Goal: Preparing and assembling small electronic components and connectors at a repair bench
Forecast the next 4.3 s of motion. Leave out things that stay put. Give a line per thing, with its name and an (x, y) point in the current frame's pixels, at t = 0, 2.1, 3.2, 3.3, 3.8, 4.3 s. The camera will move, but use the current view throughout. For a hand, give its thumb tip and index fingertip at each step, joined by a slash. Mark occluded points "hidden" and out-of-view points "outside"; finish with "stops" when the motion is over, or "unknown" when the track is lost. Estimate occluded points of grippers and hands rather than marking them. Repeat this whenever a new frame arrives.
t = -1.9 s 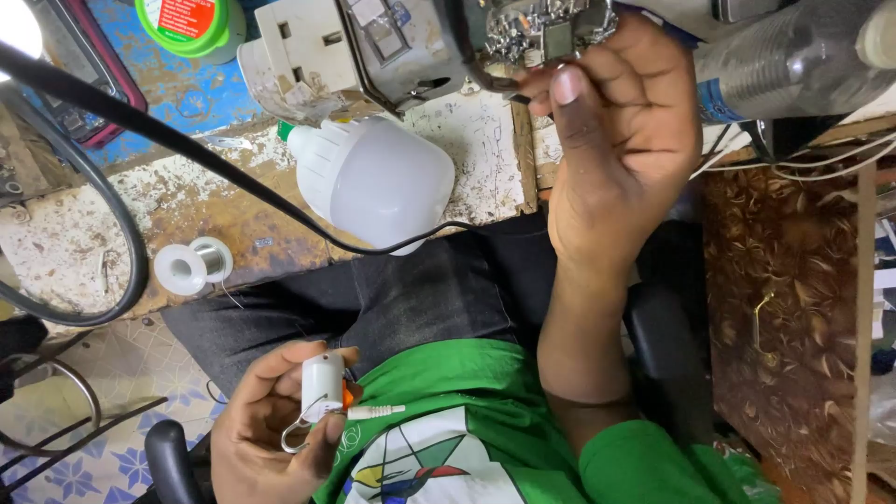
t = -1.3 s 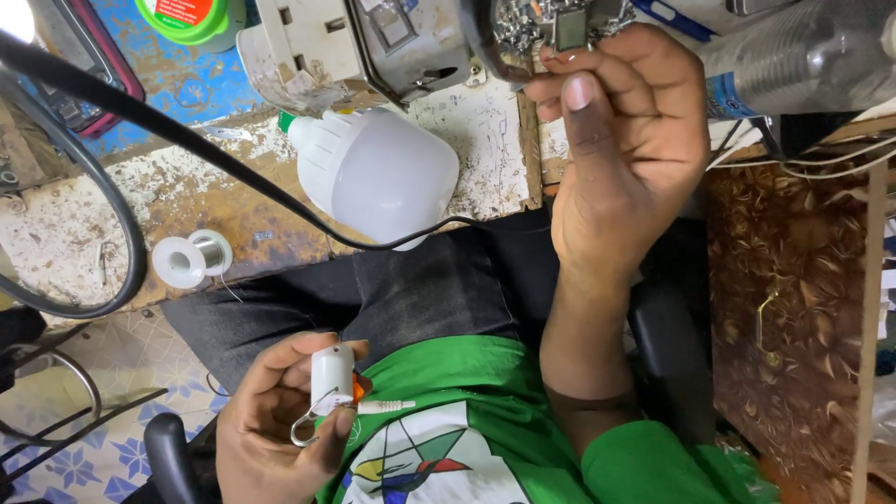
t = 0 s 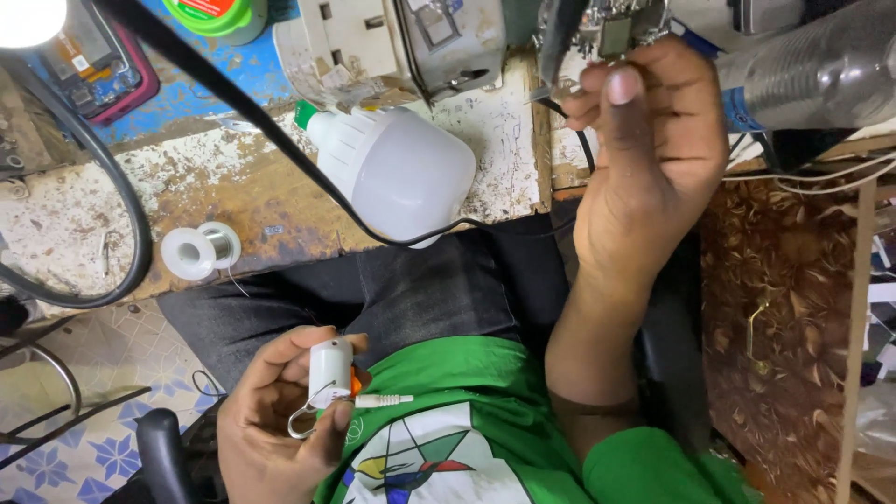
white bulb cap with metal hook, orange switch and connector: (332, 372) outside outside outside outside outside
left hand: (357, 396)/(329, 331) outside/(15, 473) outside outside outside outside
right hand: (620, 79)/(633, 58) outside/(371, 348) outside outside outside outside

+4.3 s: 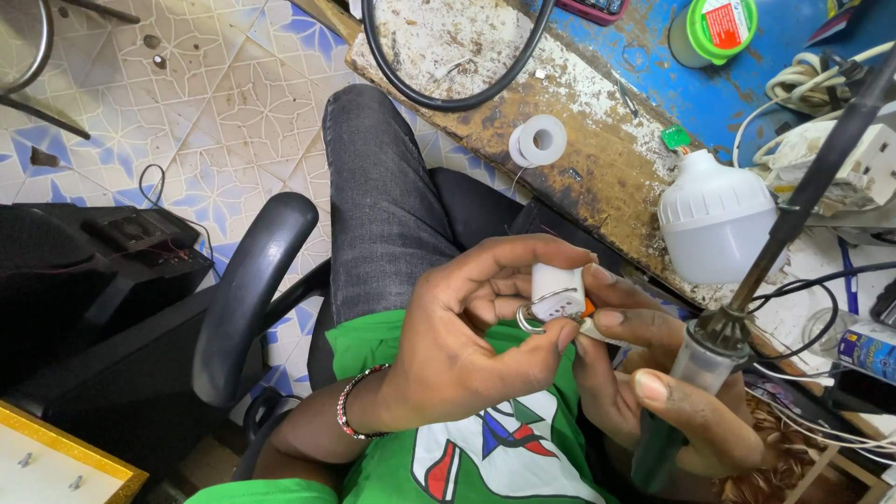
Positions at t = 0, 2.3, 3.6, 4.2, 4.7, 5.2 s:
white bulb cap with metal hook, orange switch and connector: (557, 291) (485, 260) (549, 283) (550, 290) (555, 300) (549, 303)
soldering iron with taped handle: (729, 319) (716, 414) (736, 394) (763, 419) (749, 403) (750, 421)
left hand: (574, 328)/(579, 261) (511, 295)/(495, 233) (570, 326)/(563, 249) (572, 321)/(567, 264) (577, 323)/(572, 273) (568, 321)/(568, 290)
right hand: (578, 359)/(650, 378) (718, 424)/(693, 431) (792, 396)/(724, 384) (777, 424)/(749, 436) (809, 410)/(726, 411) (720, 414)/(728, 422)

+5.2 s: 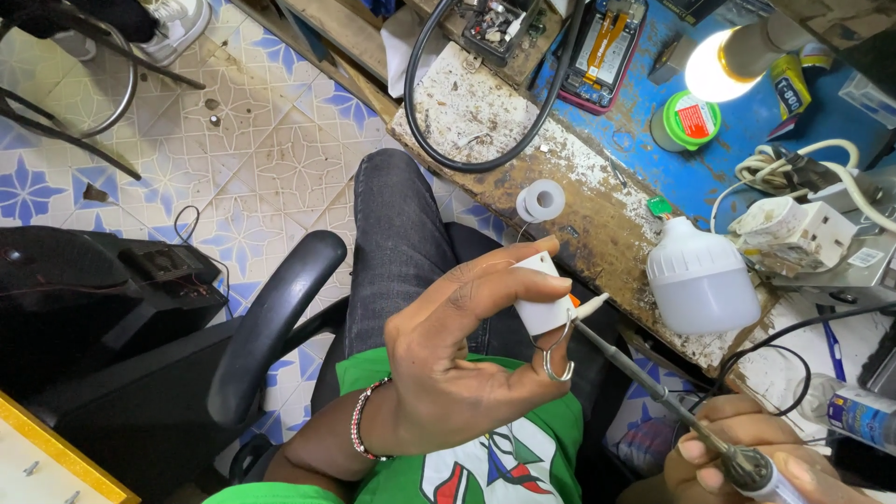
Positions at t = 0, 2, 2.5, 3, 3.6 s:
soldering iron with taped handle: (725, 451) (726, 460) (729, 469) (739, 449) (721, 466)
left hand: (556, 316)/(554, 285) (544, 309)/(542, 285) (541, 311)/(542, 287) (553, 335)/(545, 277) (547, 331)/(541, 272)
right hand: (699, 445)/(706, 452) (717, 484)/(731, 462) (703, 436)/(756, 441) (776, 446)/(742, 467) (739, 436)/(745, 451)

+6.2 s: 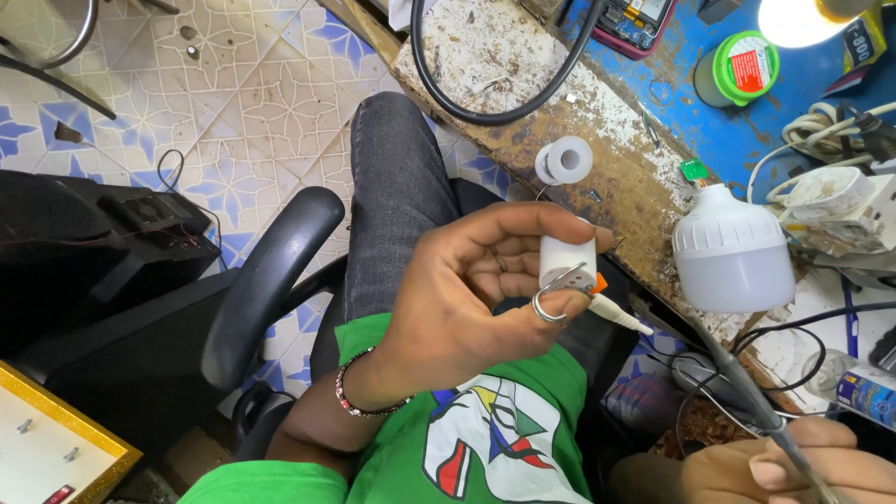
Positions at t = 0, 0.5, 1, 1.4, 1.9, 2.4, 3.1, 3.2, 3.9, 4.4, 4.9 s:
white bulb cap with metal hook, orange switch and connector: (568, 262) (607, 287) (614, 303) (615, 305) (608, 304) (604, 307) (602, 302) (602, 302) (608, 303) (599, 271) (615, 287)
soldering iron with taped handle: (791, 451) (772, 293) (753, 273) (754, 269) (743, 269) (741, 267) (743, 268) (745, 270) (766, 282) (748, 253) (748, 240)
left hand: (579, 306)/(580, 238) (616, 330)/(618, 267) (633, 345)/(628, 280) (630, 347)/(629, 279) (631, 342)/(620, 284) (614, 346)/(618, 280) (624, 340)/(614, 284) (621, 339)/(612, 285) (620, 339)/(609, 286) (609, 305)/(603, 257) (599, 318)/(618, 263)
right hand: (786, 447)/(842, 439) (638, 365)/(744, 364) (659, 340)/(746, 337) (667, 337)/(754, 332) (654, 336)/(738, 331) (654, 339)/(736, 328) (647, 339)/(737, 332) (648, 341)/(739, 335) (669, 363)/(756, 352) (647, 325)/(736, 306) (666, 310)/(747, 293)

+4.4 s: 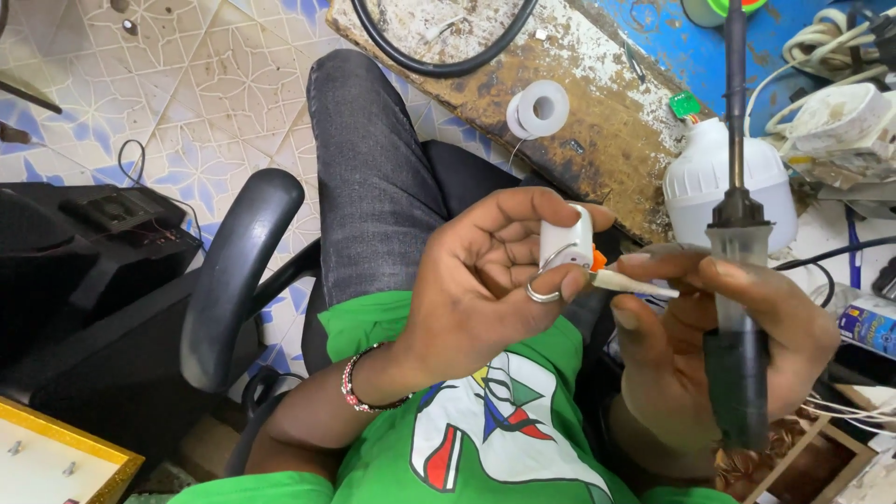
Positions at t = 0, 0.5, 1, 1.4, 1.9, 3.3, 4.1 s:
white bulb cap with metal hook, orange switch and connector: (567, 244) (585, 261) (582, 267) (568, 276) (567, 289) (567, 298) (566, 302)
soldering iron with taped handle: (738, 207) (738, 190) (729, 194) (710, 201) (701, 204) (695, 209) (690, 203)
left hand: (580, 282)/(572, 225) (561, 308)/(587, 233) (561, 296)/(586, 239) (584, 321)/(578, 253) (580, 308)/(611, 249) (593, 322)/(620, 262) (583, 332)/(614, 252)
right hand: (626, 298)/(725, 271) (647, 279)/(738, 253) (640, 284)/(728, 258) (631, 301)/(696, 257) (628, 324)/(681, 257) (633, 327)/(691, 270) (638, 326)/(687, 264)

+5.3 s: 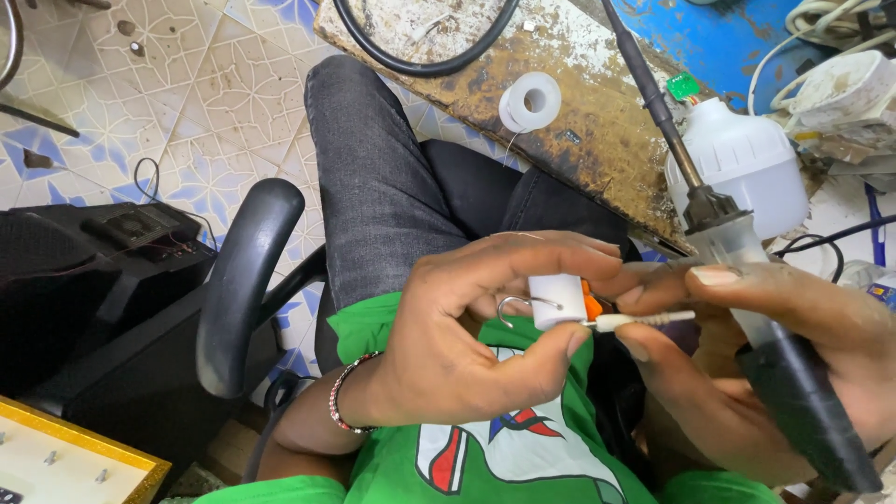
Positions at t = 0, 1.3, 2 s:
white bulb cap with metal hook, orange switch and connector: (559, 301) (563, 326) (569, 318)
soldering iron with taped handle: (706, 203) (765, 237) (763, 227)
left hand: (585, 322)/(603, 265) (591, 356)/(603, 290) (582, 353)/(609, 273)
right hand: (646, 326)/(716, 268) (673, 354)/(764, 325) (674, 331)/(697, 323)

